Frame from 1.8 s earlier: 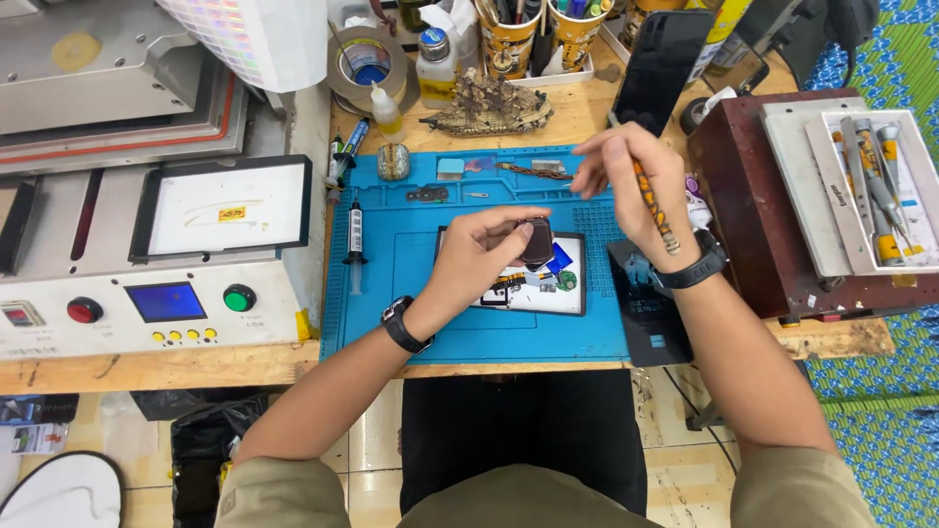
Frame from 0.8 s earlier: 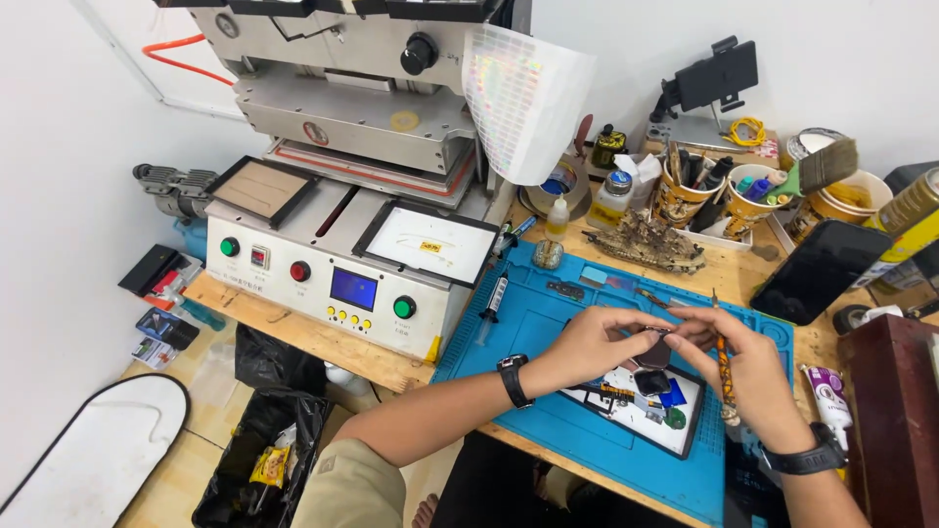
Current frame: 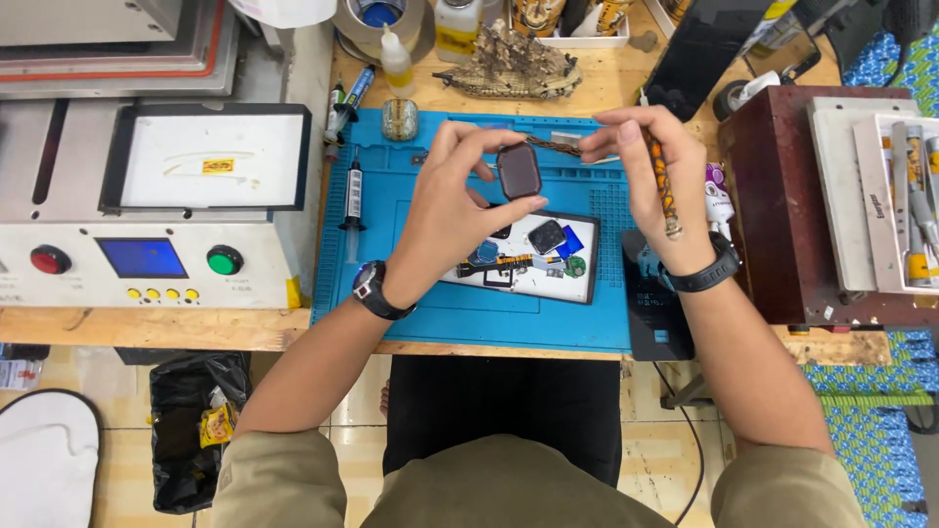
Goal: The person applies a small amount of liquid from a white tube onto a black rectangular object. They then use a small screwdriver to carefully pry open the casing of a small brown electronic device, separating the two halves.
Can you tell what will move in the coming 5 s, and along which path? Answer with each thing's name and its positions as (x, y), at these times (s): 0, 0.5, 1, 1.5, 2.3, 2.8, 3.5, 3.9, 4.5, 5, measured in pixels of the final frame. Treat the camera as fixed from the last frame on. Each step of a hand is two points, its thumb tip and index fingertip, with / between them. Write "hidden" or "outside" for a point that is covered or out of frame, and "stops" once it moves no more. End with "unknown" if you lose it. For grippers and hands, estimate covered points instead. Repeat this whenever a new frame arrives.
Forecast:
small dark brown smartwatch screen: (518, 172) (525, 174) (537, 191) (538, 200) (555, 204) (546, 192) (543, 196) (535, 173) (536, 188) (539, 193)
orange patterned pry tool: (662, 179) (635, 197) (622, 202) (609, 212) (711, 380) (682, 352) (702, 300) (609, 250) (600, 258) (599, 260)
left hand: (534, 203)/(519, 136) (539, 204)/(530, 138) (552, 220)/(550, 155) (553, 241)/(544, 165) (564, 240)/(549, 183) (537, 190)/(541, 166) (514, 183)/(545, 163) (517, 172)/(544, 135) (525, 190)/(546, 154) (526, 194)/(547, 161)
right hand: (622, 123)/(593, 118) (573, 161)/(565, 144) (566, 179)/(558, 156) (554, 181)/(550, 169) (673, 322)/(681, 321) (648, 311)/(654, 305) (624, 252)/(629, 233) (559, 214)/(552, 199) (560, 231)/(556, 209) (558, 225)/(554, 205)

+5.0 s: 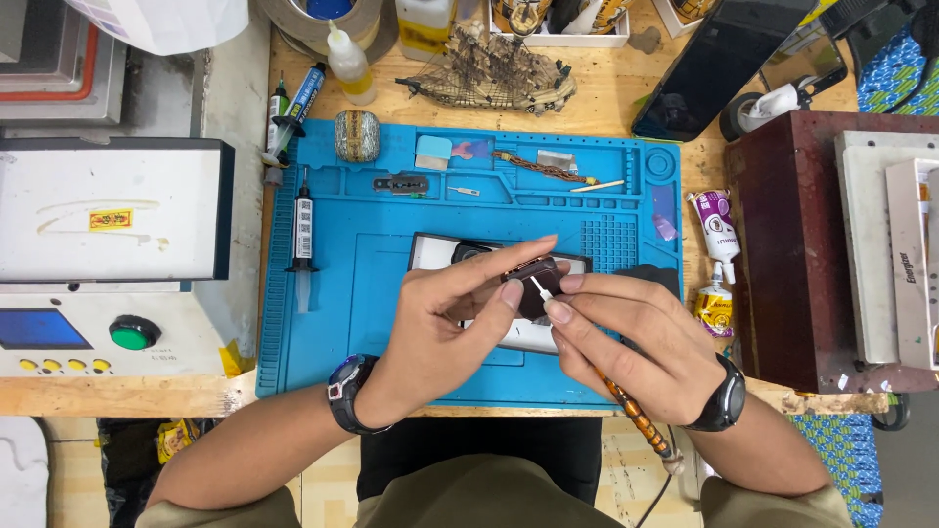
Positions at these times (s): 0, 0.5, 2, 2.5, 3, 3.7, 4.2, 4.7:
orange patterned pry tool: (613, 387) (616, 388) (638, 340) (641, 338) (656, 334) (652, 333) stops
left hand: (520, 286)/(547, 245) (520, 287)/(547, 244) (532, 296)/(553, 266) (536, 298)/(559, 269) stops
right hand: (559, 326)/(556, 309) (562, 329)/(555, 309) (560, 297)/(571, 277) (560, 291)/(579, 280) (559, 293)/(605, 297) (557, 295)/(602, 300) stops

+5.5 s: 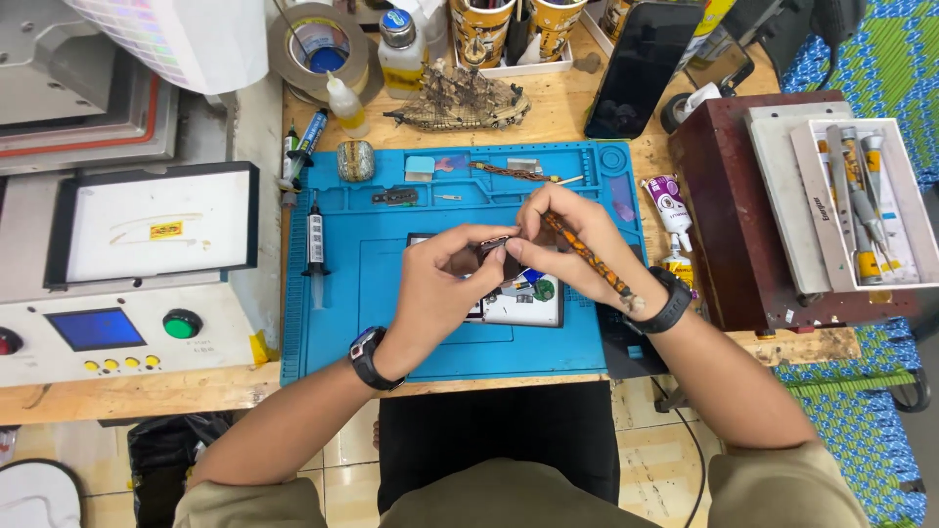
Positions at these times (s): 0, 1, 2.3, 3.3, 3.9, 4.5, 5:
orange patterned pry tool: (587, 255) (573, 251) (573, 251) (572, 250) (570, 252) (568, 249) (623, 215)
right hand: (515, 241)/(534, 234) (503, 241)/(517, 236) (506, 241)/(516, 238) (503, 241)/(517, 241) (503, 241)/(516, 243) (502, 240)/(516, 243) (563, 163)/(551, 183)

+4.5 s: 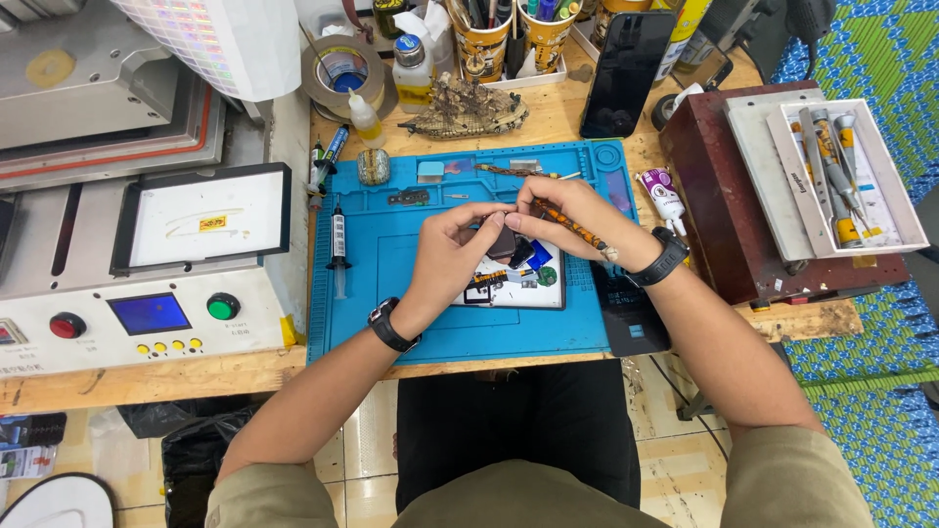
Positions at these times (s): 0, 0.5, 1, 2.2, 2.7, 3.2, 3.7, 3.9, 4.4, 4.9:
small dark brown smartwatch screen: (499, 238) (499, 235) (498, 231) (509, 230) (507, 210) stops
orange patterned pry tool: (569, 223) (615, 186) (747, 256) (674, 328) (658, 212) (581, 222) stops
left hand: (498, 216)/(512, 202) (496, 217)/(512, 204) (499, 215)/(513, 205) (502, 213)/(521, 199) (515, 236)/(502, 177) (513, 233)/(492, 188) stops
right hand: (509, 218)/(522, 220) (559, 142)/(550, 162) (679, 193)/(678, 187) (632, 288)/(637, 286) (575, 202)/(578, 180) (525, 229)/(522, 213) (524, 228)/(522, 206) stops

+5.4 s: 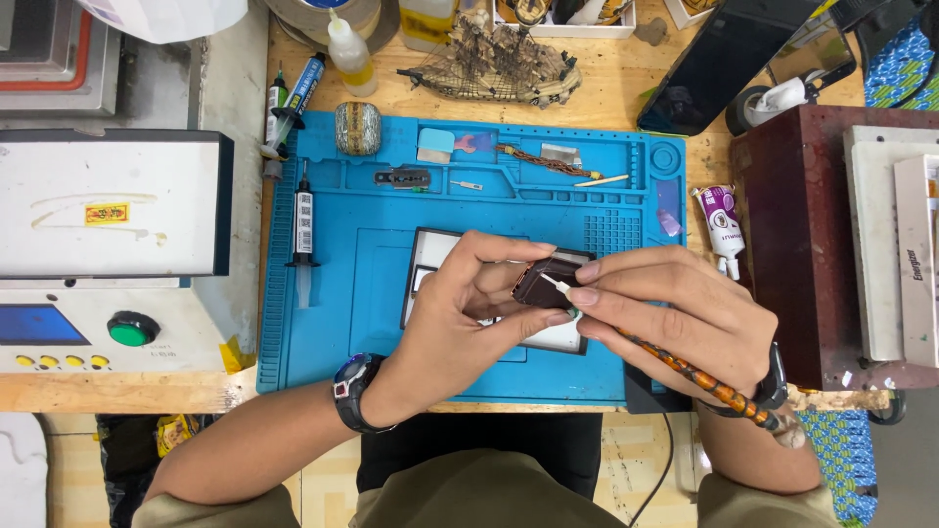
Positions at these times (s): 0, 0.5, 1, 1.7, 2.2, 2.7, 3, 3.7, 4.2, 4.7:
small dark brown smartwatch screen: (547, 283) (549, 283) (548, 257) (541, 284) (534, 280) (535, 279) (533, 281) (532, 279) stops
orange patterned pry tool: (672, 361) (674, 359) (735, 336) (644, 317) (618, 319) (615, 320) (611, 325) stops
left hand: (559, 324)/(540, 257) (561, 323)/(544, 256) (555, 301)/(549, 223) (536, 284)/(552, 249) (535, 280)/(547, 244) (532, 281)/(543, 248) (533, 282)/(543, 249) (535, 285)/(544, 252) (538, 284)/(545, 247) (534, 280)/(541, 244)
right hand: (577, 325)/(584, 299) (579, 323)/(581, 296) (670, 293)/(640, 257) (565, 283)/(568, 254) (551, 284)/(560, 256) (551, 285)/(554, 257) (552, 287)/(551, 262) (553, 288)/(548, 268) (555, 283)/(550, 265) (563, 276)/(550, 266)

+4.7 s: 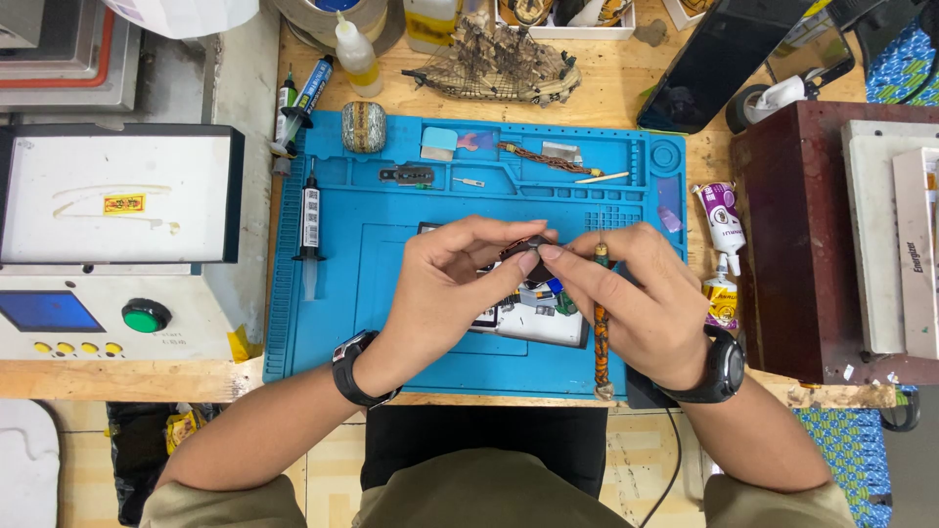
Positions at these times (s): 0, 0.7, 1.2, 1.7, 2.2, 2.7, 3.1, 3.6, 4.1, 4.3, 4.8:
orange patterned pry tool: (602, 311) (600, 314) (596, 314) (595, 316) (594, 317) (596, 317) (593, 318) (595, 321) (623, 300) stops

